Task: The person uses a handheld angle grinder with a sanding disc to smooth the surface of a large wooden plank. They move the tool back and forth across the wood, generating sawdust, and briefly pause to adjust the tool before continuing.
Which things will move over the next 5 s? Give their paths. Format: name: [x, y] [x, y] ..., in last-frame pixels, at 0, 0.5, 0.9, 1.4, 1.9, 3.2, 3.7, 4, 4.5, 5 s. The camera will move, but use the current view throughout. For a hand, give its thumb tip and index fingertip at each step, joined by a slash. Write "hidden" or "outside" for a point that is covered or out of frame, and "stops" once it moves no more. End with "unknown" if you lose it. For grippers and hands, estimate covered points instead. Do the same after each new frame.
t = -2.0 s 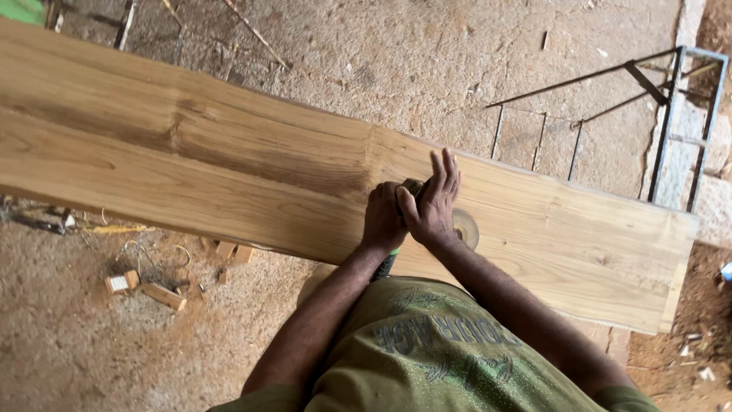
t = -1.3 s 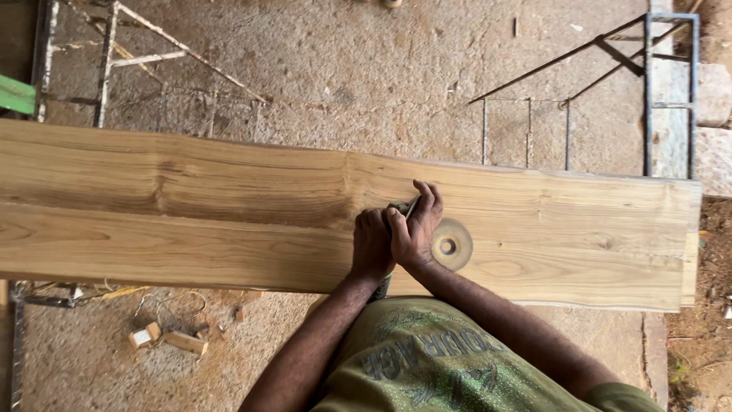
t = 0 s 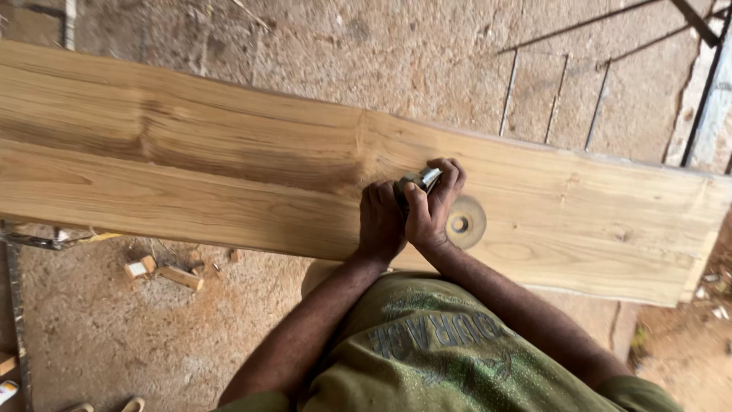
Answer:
green angle grinder: [400, 217] [399, 213] [411, 218] [413, 209] [412, 200] stops
worn dark brown sanding disc: [421, 190] [420, 191] [447, 194] [443, 170] [441, 166] stops
small round metal lock nut: hidden hidden [445, 195] [442, 171] [440, 166] [446, 160] [444, 158] [443, 159] [441, 161] [447, 160]
left hand: [409, 201]/[398, 186] [416, 203]/[399, 185] [437, 206]/[416, 177] [434, 191]/[423, 167] [436, 190]/[421, 163] [442, 183]/[426, 161] stops
right hand: [411, 189]/[433, 163] [397, 216]/[410, 189] [474, 176]/[479, 159] [472, 159]/[466, 150] [418, 226]/[410, 224] [460, 167]/[458, 154] [454, 168]/[455, 151] [446, 167]/[447, 151] [443, 171]/[445, 156] [442, 173]/[453, 153]

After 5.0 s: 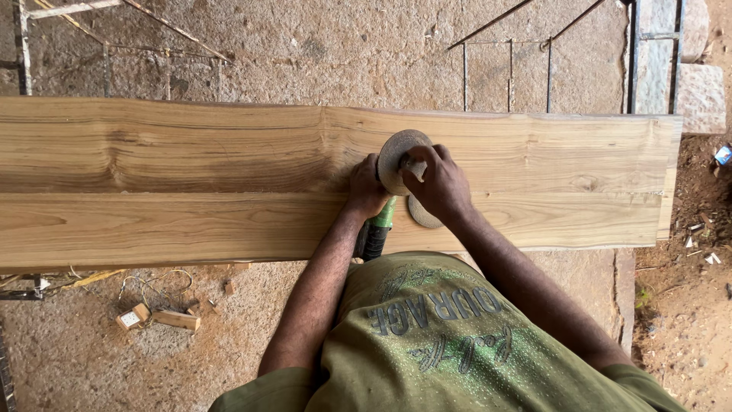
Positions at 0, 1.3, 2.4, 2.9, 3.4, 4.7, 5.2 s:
worn dark brown sanding disc: [404, 161] [402, 163] [404, 159] [506, 152] [520, 159] stops
tan sanding disc: [422, 211] [422, 211] [422, 211] [422, 211] [452, 193] [400, 152] [395, 151]
small round metal lock nut: [406, 162] [477, 177] [485, 183] stops
right hand: [402, 175]/[413, 154] [467, 179]/[479, 165] [395, 203]/[418, 136] [477, 167]/[530, 146] [429, 225]/[454, 175] [384, 198]/[408, 136] [379, 200]/[403, 135]

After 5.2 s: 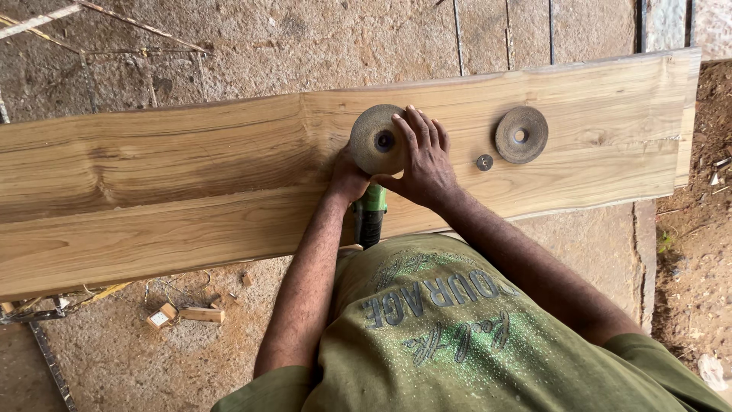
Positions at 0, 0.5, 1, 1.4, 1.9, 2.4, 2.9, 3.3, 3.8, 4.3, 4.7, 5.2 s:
small round metal lock nut: [484, 162] [484, 162] [483, 167] [512, 161] [554, 151] [489, 176] [460, 164] [393, 145] stops
right hand: [376, 183]/[397, 115] [406, 169]/[436, 123] [474, 174]/[490, 160] [486, 156]/[480, 155] [568, 148]/[551, 142] [480, 182]/[489, 164] [455, 172]/[458, 155] [393, 159]/[391, 130] [392, 158]/[392, 129] [393, 155]/[392, 135] [389, 155]/[398, 136] [389, 155]/[400, 136]

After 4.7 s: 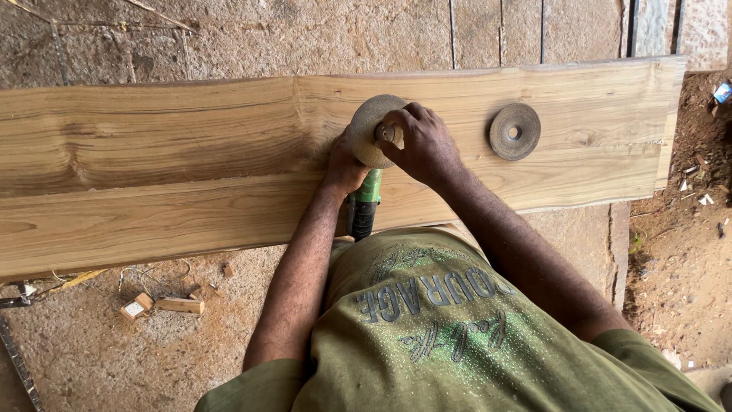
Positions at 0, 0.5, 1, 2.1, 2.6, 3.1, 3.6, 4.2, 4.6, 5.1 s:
tan sanding disc: [381, 130] [380, 130] [383, 131] [389, 127] [393, 128] [396, 133] [394, 132] [394, 127] stops
small round metal lock nut: [384, 133] [386, 132] [386, 132] [392, 128] [394, 130] [396, 137] [395, 137] [393, 132] [399, 130] [399, 125]
right hand: [381, 143]/[390, 123] [380, 143]/[392, 123] [389, 142]/[393, 129] [394, 134]/[398, 126] [395, 137]/[399, 132] [397, 136]/[402, 132] [405, 131]/[380, 109] [397, 131]/[391, 122] [390, 127]/[395, 90] [407, 125]/[420, 99]

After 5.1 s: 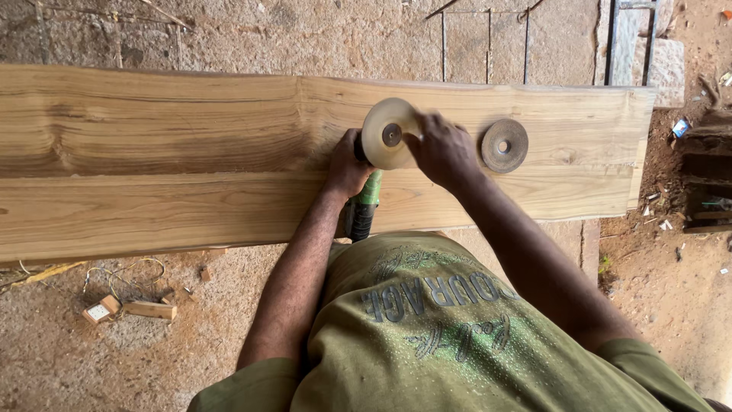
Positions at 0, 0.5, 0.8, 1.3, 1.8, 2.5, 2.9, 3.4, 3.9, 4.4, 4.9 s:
green angle grinder: [368, 185] [368, 185] [370, 184] [369, 185] [369, 188] [373, 194] [376, 202] [379, 207] stops
tan sanding disc: [391, 134] [388, 135] [391, 134] [388, 135] [387, 139] [386, 151] [385, 142] [382, 162] [386, 155] [398, 161] [403, 164]
small round metal lock nut: [391, 135] [389, 136] [393, 136] [390, 137] hidden hidden hidden hidden hidden [399, 160] [404, 165]
left hand: [386, 162]/[371, 136] [388, 164]/[371, 137] [388, 165]/[371, 139] [387, 164]/[372, 139] [389, 167]/[374, 141] [388, 166]/[377, 147] [392, 166]/[380, 146] [397, 172]/[383, 148] [395, 171]/[383, 148] [394, 174]/[377, 146] [403, 180]/[382, 149]
right hand: [402, 132]/[413, 108] [392, 163]/[393, 107] [376, 157]/[374, 109] [396, 156]/[366, 109] [396, 171]/[363, 123] [387, 188]/[355, 156] [364, 172]/[364, 133] [380, 196]/[354, 171] [367, 187]/[356, 146] [368, 133]/[394, 139] [380, 145]/[401, 141]

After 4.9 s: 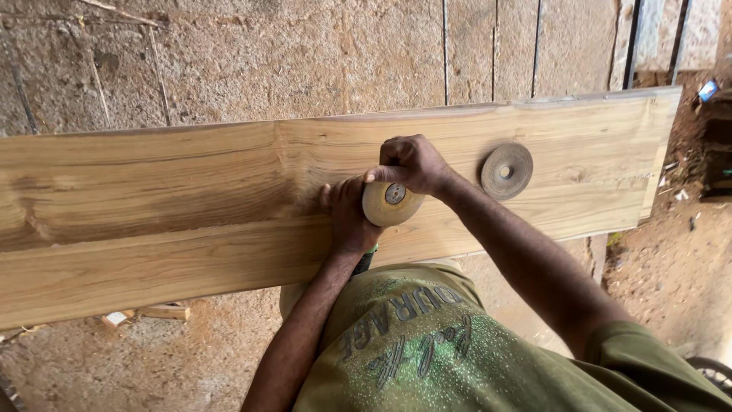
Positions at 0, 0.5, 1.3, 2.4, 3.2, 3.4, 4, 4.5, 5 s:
tan sanding disc: [393, 195] [392, 196] [384, 201] [380, 200] [386, 200] [383, 198] [377, 197] [383, 200] [380, 191]
right hand: [369, 180]/[391, 171] [369, 185]/[374, 161] [364, 222]/[360, 203] [355, 218]/[357, 194] [364, 219]/[365, 200] [361, 222]/[362, 204] [357, 223]/[354, 192] [363, 224]/[363, 208] [361, 219]/[362, 206]

